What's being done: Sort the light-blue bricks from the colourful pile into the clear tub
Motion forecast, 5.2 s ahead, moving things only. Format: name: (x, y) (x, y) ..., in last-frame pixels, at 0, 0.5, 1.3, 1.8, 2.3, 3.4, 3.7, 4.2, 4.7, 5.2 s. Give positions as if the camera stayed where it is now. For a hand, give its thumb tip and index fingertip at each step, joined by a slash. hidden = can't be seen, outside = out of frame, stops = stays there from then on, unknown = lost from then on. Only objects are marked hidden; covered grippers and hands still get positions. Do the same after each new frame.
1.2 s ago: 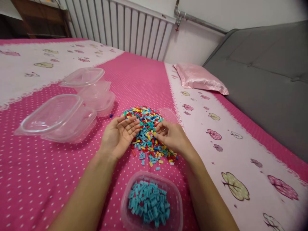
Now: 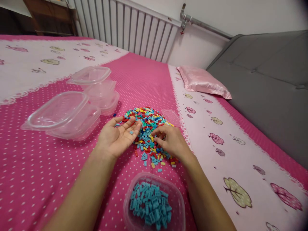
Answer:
handful of light-blue bricks: (131, 132) (143, 138) hidden hidden (140, 130) (129, 129) (129, 129) (129, 129) (139, 131) (141, 132)
left hand: (124, 120)/(131, 117) (138, 119)/(151, 121) (130, 131)/(123, 119) (131, 124)/(130, 116) (138, 121)/(146, 120) (128, 122)/(129, 120) (128, 122)/(130, 119) (129, 122)/(130, 120) (137, 122)/(143, 120) (137, 120)/(146, 120)
right hand: (156, 139)/(151, 137) (156, 130)/(154, 123) (165, 129)/(161, 124) (164, 128)/(160, 125) (163, 124)/(164, 118) (163, 137)/(158, 137) (171, 132)/(164, 127) (162, 129)/(158, 126) (159, 125)/(156, 123) (159, 126)/(154, 123)

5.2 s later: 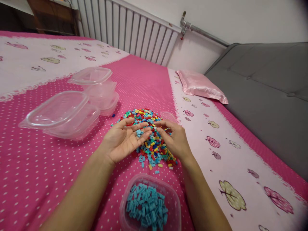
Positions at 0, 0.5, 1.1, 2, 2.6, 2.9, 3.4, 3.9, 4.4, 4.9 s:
handful of light-blue bricks: (140, 133) (129, 130) (134, 131) (125, 128) (126, 129) (127, 129) (127, 129) (128, 129) (128, 129) (141, 134)
left hand: (136, 122)/(145, 121) (128, 122)/(133, 121) (132, 123)/(138, 121) (123, 120)/(129, 117) (125, 122)/(128, 119) (125, 122)/(128, 120) (126, 122)/(129, 120) (126, 122)/(129, 120) (127, 122)/(130, 120) (138, 125)/(144, 123)
right hand: (158, 128)/(153, 124) (151, 140)/(149, 137) (160, 132)/(158, 129) (151, 135)/(145, 132) (149, 138)/(143, 137) (150, 137)/(145, 134) (150, 137)/(147, 135) (147, 138)/(144, 135) (150, 135)/(147, 134) (154, 130)/(151, 128)

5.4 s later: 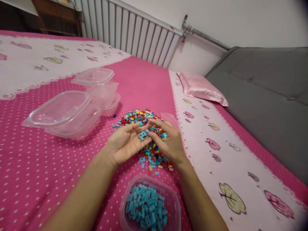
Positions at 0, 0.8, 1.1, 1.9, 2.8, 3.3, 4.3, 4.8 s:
handful of light-blue bricks: (143, 135) (125, 130) (126, 130) (127, 130) (145, 137) (146, 138) hidden hidden
left hand: (141, 126)/(146, 123) (127, 124)/(127, 122) (127, 124)/(128, 122) (127, 124)/(129, 122) (144, 128)/(151, 125) (144, 127)/(150, 126) (179, 208)/(176, 219) (137, 127)/(127, 122)
right hand: (152, 132)/(148, 120) (145, 145)/(139, 139) (145, 144)/(141, 140) (146, 142)/(144, 139) (154, 135)/(153, 130) (153, 133)/(150, 124) (166, 123)/(164, 120) unknown

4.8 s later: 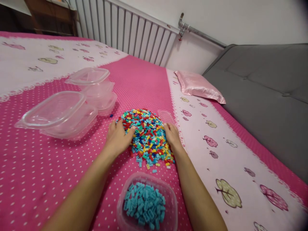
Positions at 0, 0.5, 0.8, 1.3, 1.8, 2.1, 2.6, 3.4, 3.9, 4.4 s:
pile of colourful bricks: (146, 137) (146, 137) (146, 137) (146, 136) (148, 138) (150, 142) (147, 136) stops
left hand: (133, 126)/(124, 121) (141, 132)/(132, 123) (139, 128)/(133, 124) (133, 121)/(124, 115) (140, 124)/(142, 118) (150, 131)/(153, 124) (127, 132)/(130, 125) (129, 166)/(133, 144) (70, 217)/(86, 176) outside/(48, 195)

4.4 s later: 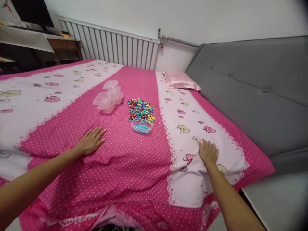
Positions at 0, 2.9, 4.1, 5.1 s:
left hand: (103, 140)/(104, 131) (98, 132)/(104, 126) (132, 102)/(133, 102) (135, 102)/(137, 102)
right hand: (200, 143)/(203, 140) (197, 141)/(199, 141) (150, 106)/(151, 107) (141, 107)/(146, 102)

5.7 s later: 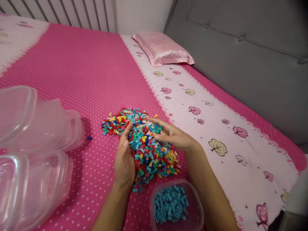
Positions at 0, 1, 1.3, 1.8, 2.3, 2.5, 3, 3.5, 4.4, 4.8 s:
single light-blue brick: hidden hidden hidden hidden (163, 133) (163, 134) (167, 139) hidden hidden hidden
left hand: (127, 138)/(133, 124) (124, 142)/(124, 135) (125, 142)/(126, 134) (133, 142)/(134, 136) (136, 140)/(137, 137) (137, 141)/(137, 137) (137, 141)/(138, 138) (137, 140)/(139, 137) (141, 141)/(141, 136) (142, 140)/(141, 137)
right hand: (153, 137)/(145, 119) (166, 132)/(160, 130) (165, 128)/(161, 126) (171, 126)/(169, 124) (165, 134)/(162, 133) (166, 135)/(162, 133) (168, 141)/(166, 139) (179, 207)/(164, 199) (159, 144)/(152, 139) (163, 140)/(155, 136)

